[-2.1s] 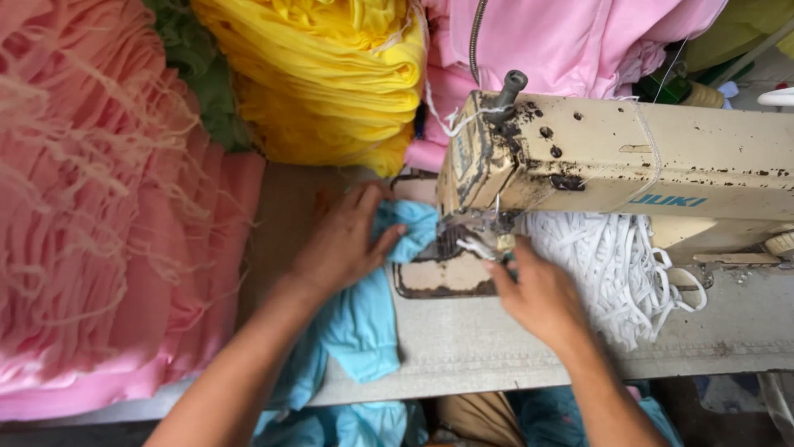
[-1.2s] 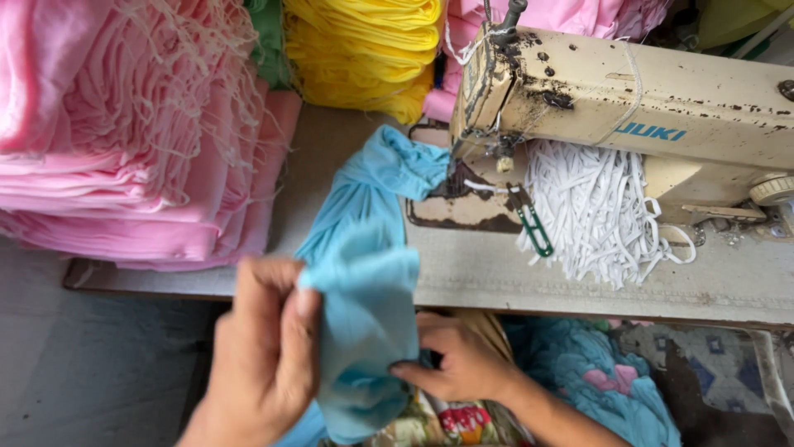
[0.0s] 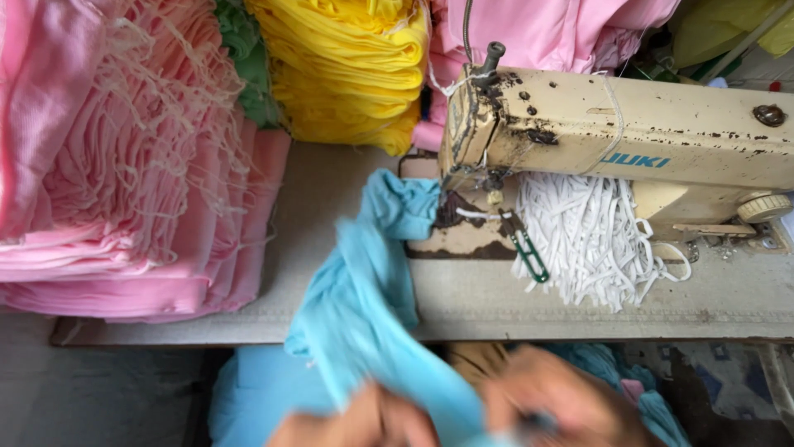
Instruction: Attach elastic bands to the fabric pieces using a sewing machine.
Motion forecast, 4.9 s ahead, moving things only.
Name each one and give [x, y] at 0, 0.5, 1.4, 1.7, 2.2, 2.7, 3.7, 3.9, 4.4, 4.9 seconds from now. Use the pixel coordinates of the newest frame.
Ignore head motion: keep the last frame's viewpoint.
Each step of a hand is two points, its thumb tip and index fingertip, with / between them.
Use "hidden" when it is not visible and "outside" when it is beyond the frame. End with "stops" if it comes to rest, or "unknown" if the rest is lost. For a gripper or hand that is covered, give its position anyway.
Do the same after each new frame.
light blue fabric piece: [391, 354] [444, 331] [444, 306] [459, 311] [441, 331] [441, 331] [441, 331] [441, 331] [441, 331] [443, 344]
white elastic band: hidden hidden hidden [531, 233] [488, 280] [408, 270] [429, 368] [428, 370] [438, 370] [449, 334]
left hand: [397, 336]/[389, 345] [454, 262]/[446, 264] [445, 241]/[444, 235] [436, 282]/[440, 274] [461, 317]/[457, 287] [353, 271]/[354, 268] [424, 335]/[426, 287] [434, 340]/[446, 295] [447, 313]/[453, 289] [448, 273]/[444, 268]
right hand: [536, 440]/[520, 446] [501, 258]/[505, 253] [497, 247]/[504, 241] [506, 233]/[507, 224] [483, 278]/[475, 273] [485, 288]/[474, 274] [455, 348]/[447, 338] [439, 348]/[449, 336] [454, 322]/[455, 318] [459, 277]/[458, 272]

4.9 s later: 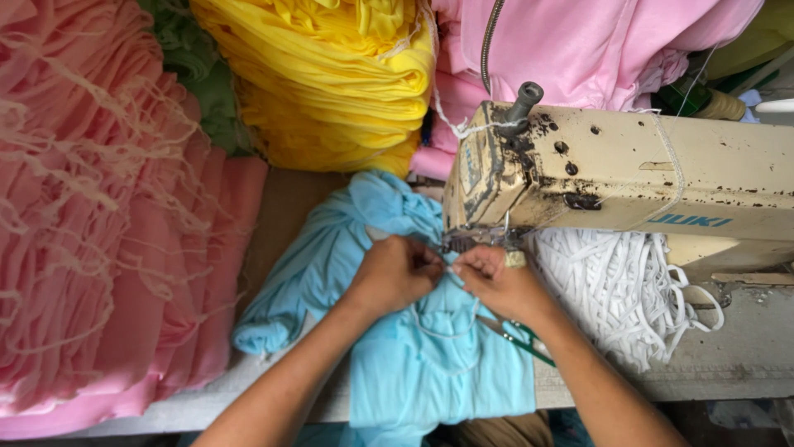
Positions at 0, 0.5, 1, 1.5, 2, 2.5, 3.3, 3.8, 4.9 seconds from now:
light blue fabric piece: [440, 354] [443, 358] [440, 353] [446, 358] [446, 369] [461, 369] [425, 367] [414, 350] [409, 346]
green thread snips: [516, 337] [516, 337] [516, 337] [516, 337] [516, 337] [516, 337] [514, 342] [518, 319] [536, 277]
white elastic band: [444, 333] [446, 338] [452, 339] [452, 311] [451, 311] [452, 308] [454, 302] [442, 296] [434, 293]
left hand: [443, 271]/[439, 264] [440, 269]/[437, 257] [441, 286]/[441, 266] [423, 272]/[441, 266] [427, 269]/[439, 267] [479, 291]/[459, 245] [440, 290]/[441, 274] [433, 286]/[450, 272] [407, 416]/[414, 370]
right hand: [455, 273]/[454, 267] [455, 269]/[467, 263] [457, 281]/[454, 271] [482, 275]/[455, 271] [478, 272]/[453, 265] [722, 284]/[725, 277] [546, 332]/[519, 307] [535, 335]/[521, 308] [476, 298]/[471, 290]

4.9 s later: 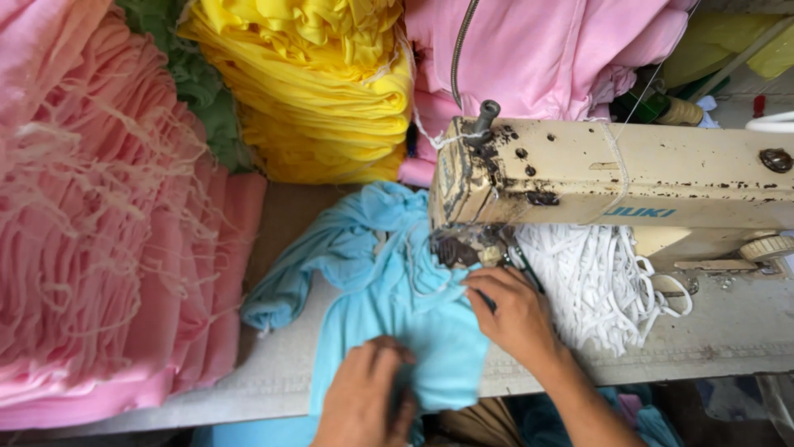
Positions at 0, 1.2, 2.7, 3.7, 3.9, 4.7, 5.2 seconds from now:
light blue fabric piece: [403, 323] [346, 329] [396, 337] [366, 315] [371, 304] [387, 293] [374, 326]
white elastic band: [428, 288] hidden hidden hidden [424, 347] [437, 331] [445, 321]
left hand: [407, 402]/[412, 359] [444, 403]/[421, 384] [427, 283]/[420, 273] [426, 341]/[439, 317] [422, 318]/[436, 296] [455, 318]/[441, 296] [442, 444]/[452, 402]
right hand: [468, 291]/[463, 283] [452, 392]/[436, 379] [416, 400]/[442, 404] [442, 393]/[436, 387] [448, 360]/[439, 359] [408, 394]/[436, 379] [457, 367]/[463, 313]

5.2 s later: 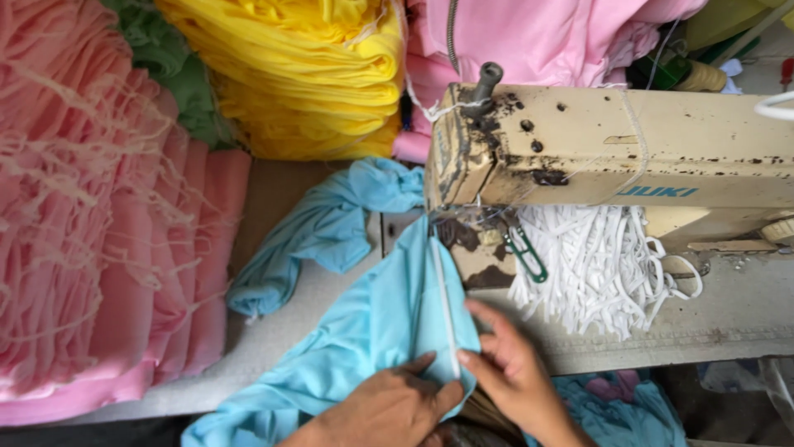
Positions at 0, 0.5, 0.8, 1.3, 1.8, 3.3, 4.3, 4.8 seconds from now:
light blue fabric piece: [372, 317] [363, 332] [397, 301] [389, 308] [411, 287] [403, 267] [414, 279] [382, 258]
white elastic band: [445, 310] [434, 351] [427, 379] [430, 300] hidden hidden hidden hidden
left hand: [443, 434]/[453, 393] [435, 426]/[453, 391] [434, 336]/[448, 313] [426, 279]/[431, 266] [446, 281]/[423, 289] [400, 275]/[423, 265] [436, 322]/[447, 291] [444, 279]/[435, 257]
right hand: [458, 357]/[464, 302] [461, 387]/[439, 371] [450, 401]/[441, 402] [447, 305]/[438, 305] [428, 369]/[453, 373] [447, 290]/[442, 288] [466, 418]/[464, 414] [452, 360]/[450, 360]

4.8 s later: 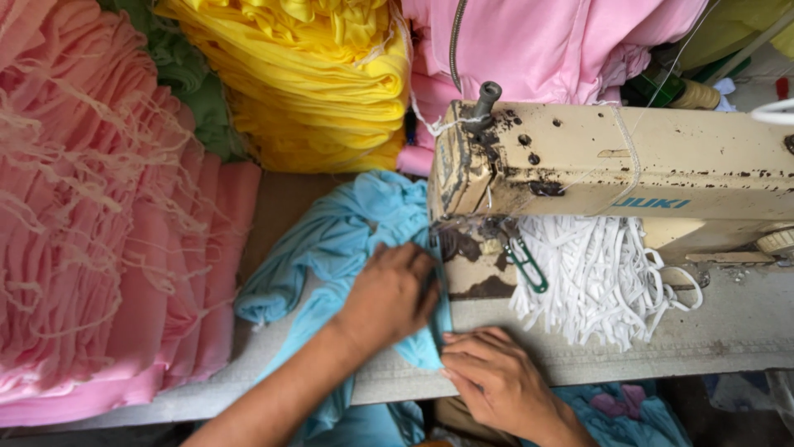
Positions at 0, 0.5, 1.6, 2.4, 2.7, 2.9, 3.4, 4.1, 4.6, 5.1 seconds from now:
light blue fabric piece: [372, 261] [373, 240] [381, 227] stops
light blue fabric piece: hidden [365, 422] [351, 393] [315, 422] outside [442, 381] [433, 331] [432, 374] stops
white elastic band: hidden hidden hidden hidden hidden hidden hidden [504, 283] [418, 396] [397, 340]
left hand: [440, 287]/[432, 266] [425, 296]/[441, 271] [353, 375]/[341, 356] outside outside [420, 298]/[424, 289] [417, 241]/[423, 229] [489, 356]/[495, 297] outside/[299, 428] [228, 368]/[231, 364]
right hand: [446, 366]/[444, 366] [442, 327]/[436, 325] [366, 407]/[369, 361] outside/[339, 435] outside [477, 281]/[484, 283] [466, 246]/[484, 249] [478, 337]/[473, 335] [548, 368]/[543, 360] [556, 321]/[547, 312]

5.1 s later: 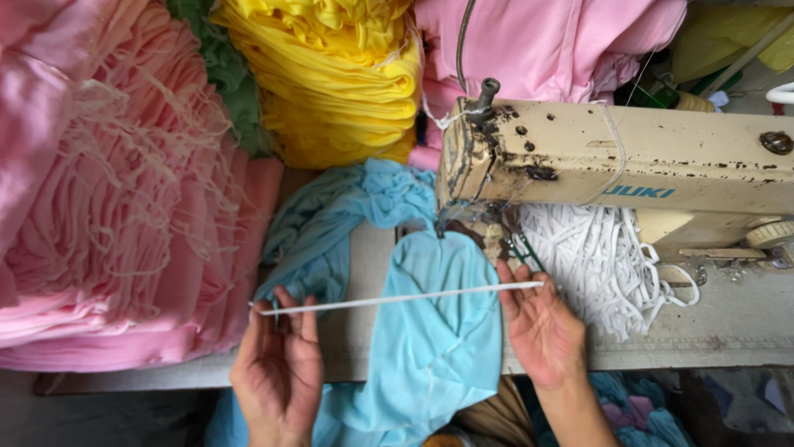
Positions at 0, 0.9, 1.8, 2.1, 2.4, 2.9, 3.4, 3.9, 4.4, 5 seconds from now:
light blue fabric piece: [432, 329] [432, 329] [444, 337] [445, 334] [442, 338] [448, 336] [450, 347] [404, 332] [404, 330] [403, 300]
green thread snips: [524, 250] [524, 250] [524, 250] [524, 250] [524, 250] [531, 255] [533, 262] [533, 263] [484, 257] [531, 255]
white elastic band: [403, 298] [429, 390] [453, 314] [449, 307] [450, 302] [461, 291] [458, 284] [455, 276] [445, 290] [439, 275]
left hand: [257, 314]/[259, 311] [431, 328]/[439, 305] [439, 259]/[436, 246] [423, 271]/[443, 266] [423, 267]/[437, 257] [439, 271]/[446, 260] [481, 284]/[460, 238] [446, 278]/[457, 259] [447, 282]/[462, 269] [402, 384]/[394, 341]
right hand: [546, 288]/[538, 281] [438, 335]/[439, 329] [454, 272]/[454, 255] [473, 264]/[451, 268] [472, 264]/[452, 262] [516, 258]/[512, 246] [711, 276]/[703, 264] [522, 265]/[525, 248] [483, 269]/[497, 266] [476, 290]/[469, 276]

